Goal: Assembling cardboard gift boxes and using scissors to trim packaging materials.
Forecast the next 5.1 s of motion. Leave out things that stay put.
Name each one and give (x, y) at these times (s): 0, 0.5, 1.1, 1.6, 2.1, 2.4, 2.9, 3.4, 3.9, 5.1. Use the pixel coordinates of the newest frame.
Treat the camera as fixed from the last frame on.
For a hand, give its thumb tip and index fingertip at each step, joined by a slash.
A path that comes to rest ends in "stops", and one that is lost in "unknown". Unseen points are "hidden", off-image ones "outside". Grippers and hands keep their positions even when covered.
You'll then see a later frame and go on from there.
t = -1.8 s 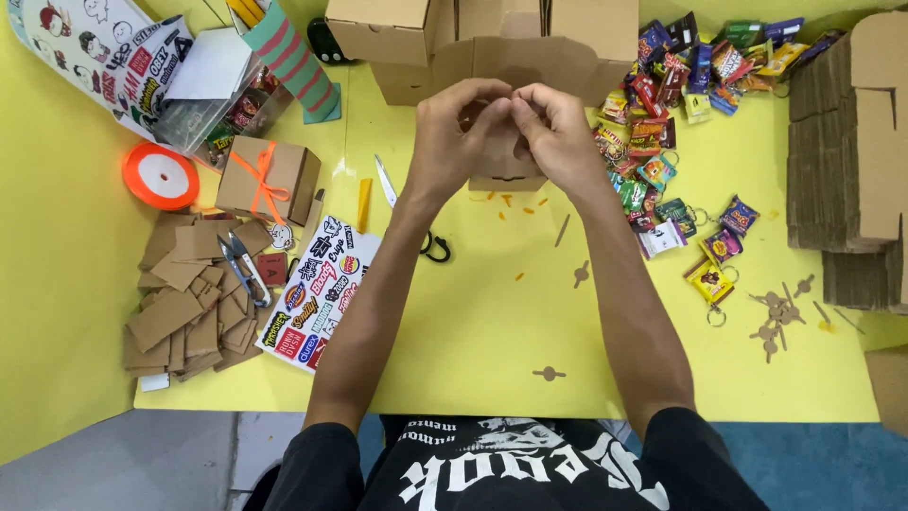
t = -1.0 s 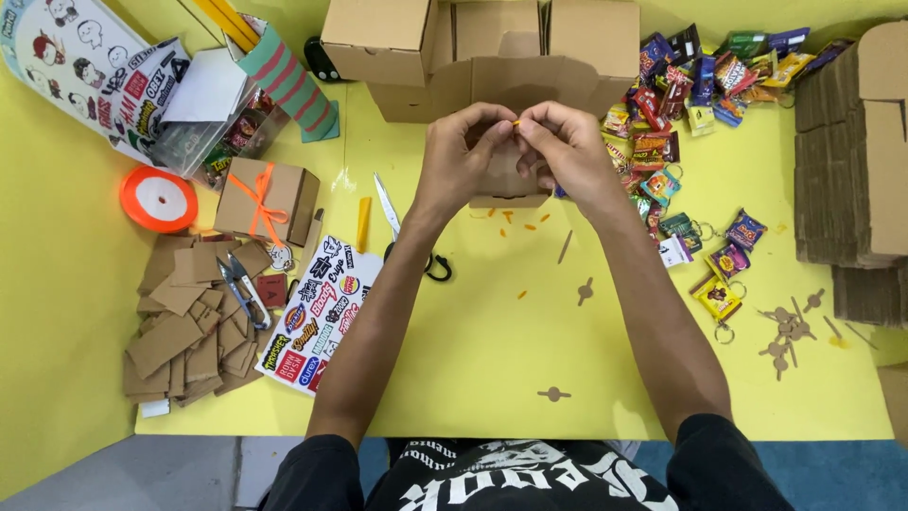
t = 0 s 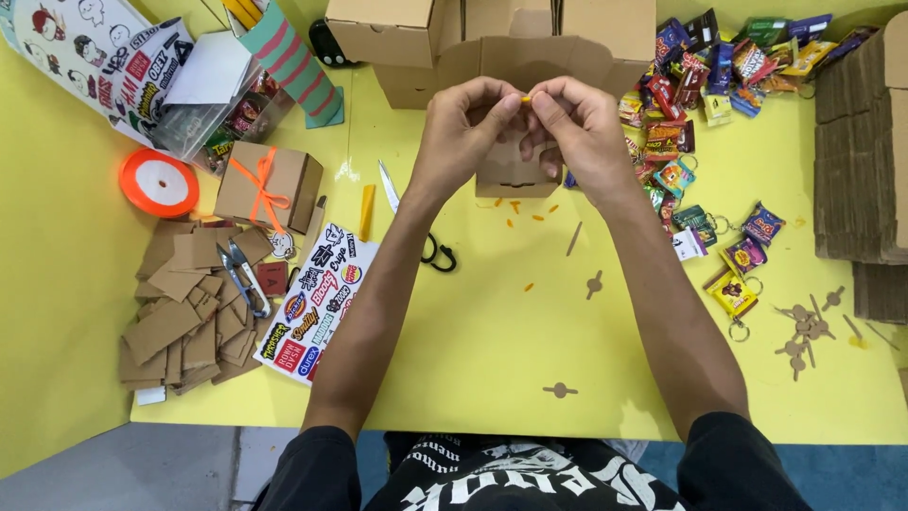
thin yellow-orange strip: (526, 99) (527, 102) (531, 99) (525, 97) (524, 95) (529, 105) (547, 90) (574, 72) (555, 81) (507, 121)
left hand: (521, 98)/(523, 109) (517, 102)/(526, 105) (524, 103)/(528, 100) (516, 100)/(522, 106) (514, 96)/(517, 104) (499, 127)/(525, 99) (533, 112)/(536, 120) (503, 114)/(509, 127) (521, 105)/(528, 120) (496, 126)/(496, 135)
right hand: (533, 96)/(527, 108) (535, 98)/(528, 106) (535, 92)/(527, 114) (517, 105)/(517, 110) (538, 85)/(535, 110) (544, 91)/(542, 111) (566, 73)/(564, 100) (585, 62)/(581, 91) (590, 55)/(590, 84) (520, 110)/(517, 123)

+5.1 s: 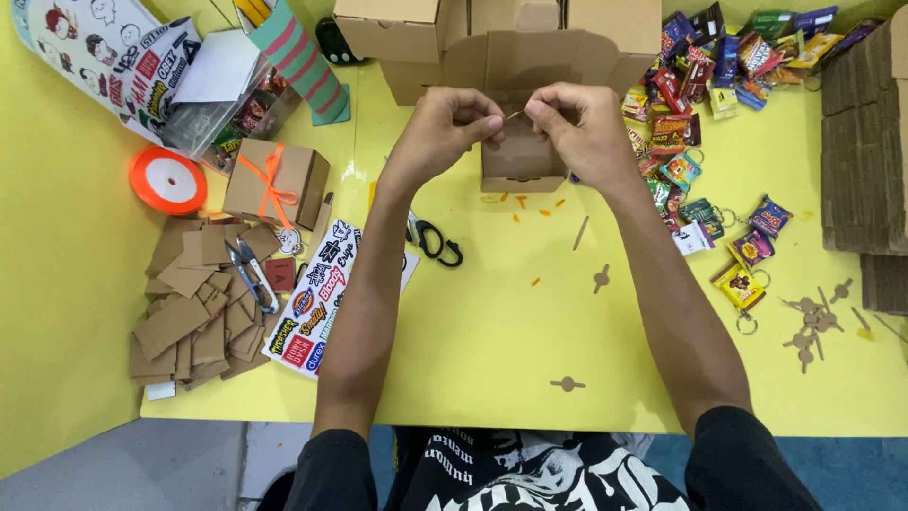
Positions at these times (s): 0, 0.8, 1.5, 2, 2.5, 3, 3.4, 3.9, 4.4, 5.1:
thin yellow-orange strip: (514, 115) (514, 121) (511, 120) (535, 105) (515, 86) (491, 96) (497, 98) (527, 98) (513, 120) (511, 115)
left hand: (502, 120)/(502, 128) (511, 130)/(513, 140) (511, 122)/(516, 134) (519, 131)/(512, 146) (495, 118)/(493, 135) (501, 117)/(497, 136) (508, 114)/(502, 130) (506, 123)/(501, 139) (495, 113)/(493, 133) (501, 112)/(501, 123)
right hand: (526, 104)/(524, 117) (515, 113)/(516, 115) (510, 114)/(515, 123) (557, 74)/(551, 87) (577, 99)/(554, 65) (510, 108)/(506, 117) (494, 115)/(495, 114) (549, 71)/(545, 86) (551, 107)/(558, 84) (527, 112)/(526, 122)

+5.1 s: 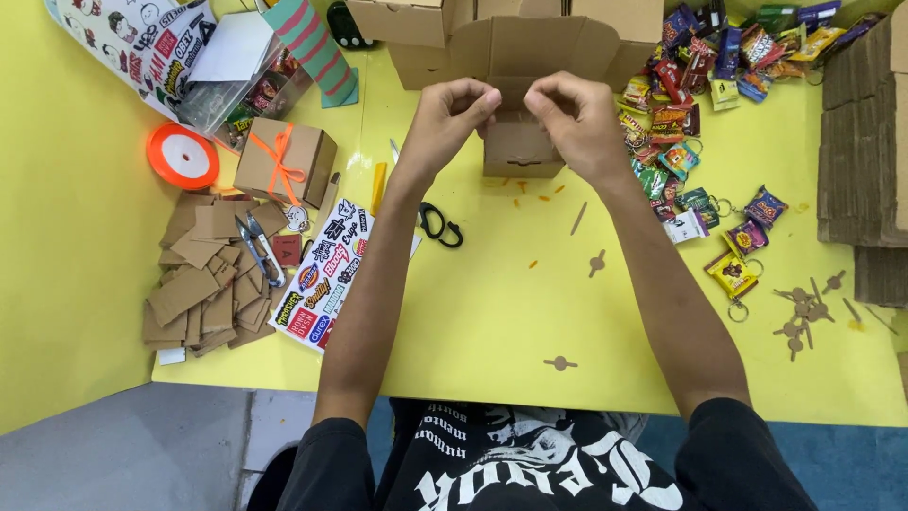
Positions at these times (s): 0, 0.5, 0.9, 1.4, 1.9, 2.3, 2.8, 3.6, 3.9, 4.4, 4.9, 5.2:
thin yellow-orange strip: (511, 98) (506, 89) (511, 86) (521, 88) (527, 85) (535, 81) (539, 83) (502, 99) (512, 103) (531, 100) (508, 107) (521, 92)
left hand: (501, 94)/(501, 106) (501, 84)/(511, 96) (504, 81)/(514, 90) (490, 74)/(495, 91) (523, 89)/(529, 91) (502, 82)/(509, 92) (534, 100)/(541, 102) (511, 101)/(517, 114) (512, 101)/(519, 109) (519, 122)/(522, 128) (509, 108)/(514, 119) (507, 107)/(510, 122)
right hand: (526, 95)/(525, 105) (508, 93)/(512, 106) (515, 89)/(509, 109) (531, 81)/(529, 102) (534, 77)/(537, 96) (550, 62)/(556, 85) (549, 67)/(551, 85) (498, 105)/(499, 94) (513, 93)/(516, 106) (543, 68)/(547, 89) (503, 104)/(510, 110) (536, 77)/(534, 92)

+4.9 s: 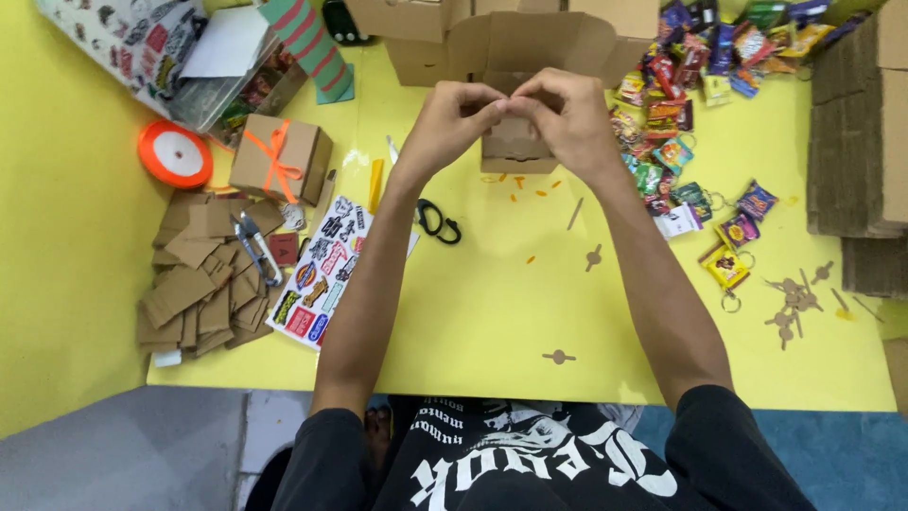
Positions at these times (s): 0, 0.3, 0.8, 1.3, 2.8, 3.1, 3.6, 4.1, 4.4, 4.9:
thin yellow-orange strip: (508, 102) (521, 88) (509, 104) (506, 100) (504, 94) (502, 98) (504, 100) (509, 94) (507, 104) (516, 94)
left hand: (509, 104)/(514, 115) (507, 103)/(509, 117) (506, 106)/(514, 105) (501, 102)/(511, 102) (487, 100)/(493, 97) (495, 105)/(501, 102) (494, 103)/(500, 100) (488, 100)/(492, 98) (500, 107)/(505, 105) (497, 95)/(501, 90)
right hand: (503, 100)/(510, 106) (536, 73)/(534, 87) (514, 102)/(505, 101) (511, 102)/(506, 100) (525, 94)/(518, 74) (514, 98)/(501, 96) (513, 103)/(511, 71) (533, 98)/(524, 90) (516, 108)/(505, 98) (543, 97)/(538, 75)

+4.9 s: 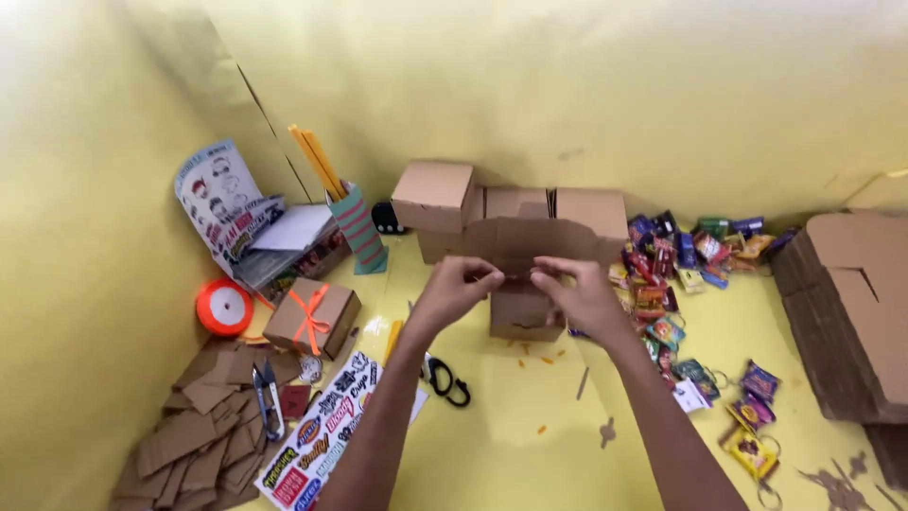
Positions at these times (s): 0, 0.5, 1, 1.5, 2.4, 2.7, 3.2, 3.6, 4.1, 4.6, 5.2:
left hand: (501, 277)/(504, 274) (493, 282)/(496, 279) (500, 286)/(505, 283) (506, 287)/(510, 283) (508, 283)/(512, 290) (500, 280)/(501, 292) (505, 282)/(508, 293) (504, 287)/(508, 286) (496, 284)/(499, 283) (498, 286)/(500, 285) (497, 291)/(500, 291)
right hand: (538, 280)/(534, 264) (524, 284)/(513, 279) (516, 280)/(507, 276) (516, 285)/(509, 281) (508, 283)/(508, 289) (529, 267)/(532, 283) (508, 287)/(504, 295) (528, 277)/(521, 268) (533, 281)/(524, 280) (523, 277)/(513, 279) (519, 283)/(508, 287)

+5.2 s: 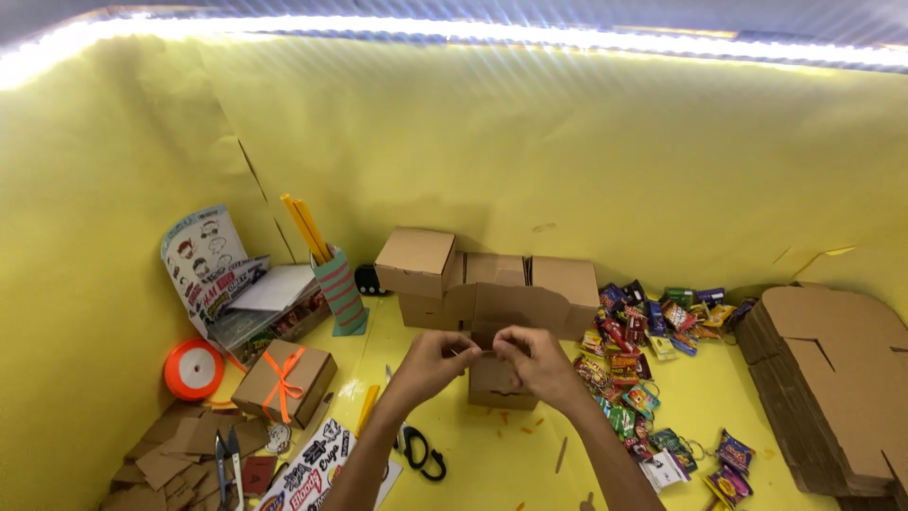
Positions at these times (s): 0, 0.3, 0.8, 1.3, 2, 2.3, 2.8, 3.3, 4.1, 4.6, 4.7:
thin yellow-orange strip: (487, 351) (481, 346) (487, 344) (487, 338) (487, 321) (479, 330) (504, 344) (503, 339) (487, 354) hidden hidden
left hand: (476, 352)/(479, 352) (473, 350)/(476, 349) (476, 351)/(479, 350) (460, 338)/(464, 350) (442, 303)/(443, 312) (452, 309)/(452, 316) (489, 340)/(491, 342) (485, 350)/(488, 346) (466, 371)/(473, 375) (466, 365)/(468, 366) (468, 363)/(467, 363)
right hand: (498, 344)/(487, 348) (492, 341)/(485, 341) (500, 331)/(491, 341) (511, 323)/(510, 339) (519, 334)/(512, 337) (506, 348)/(501, 350) (516, 348)/(511, 344) (523, 340)/(509, 336) (502, 351)/(501, 349) (504, 359)/(495, 358) (493, 383)/(493, 389)

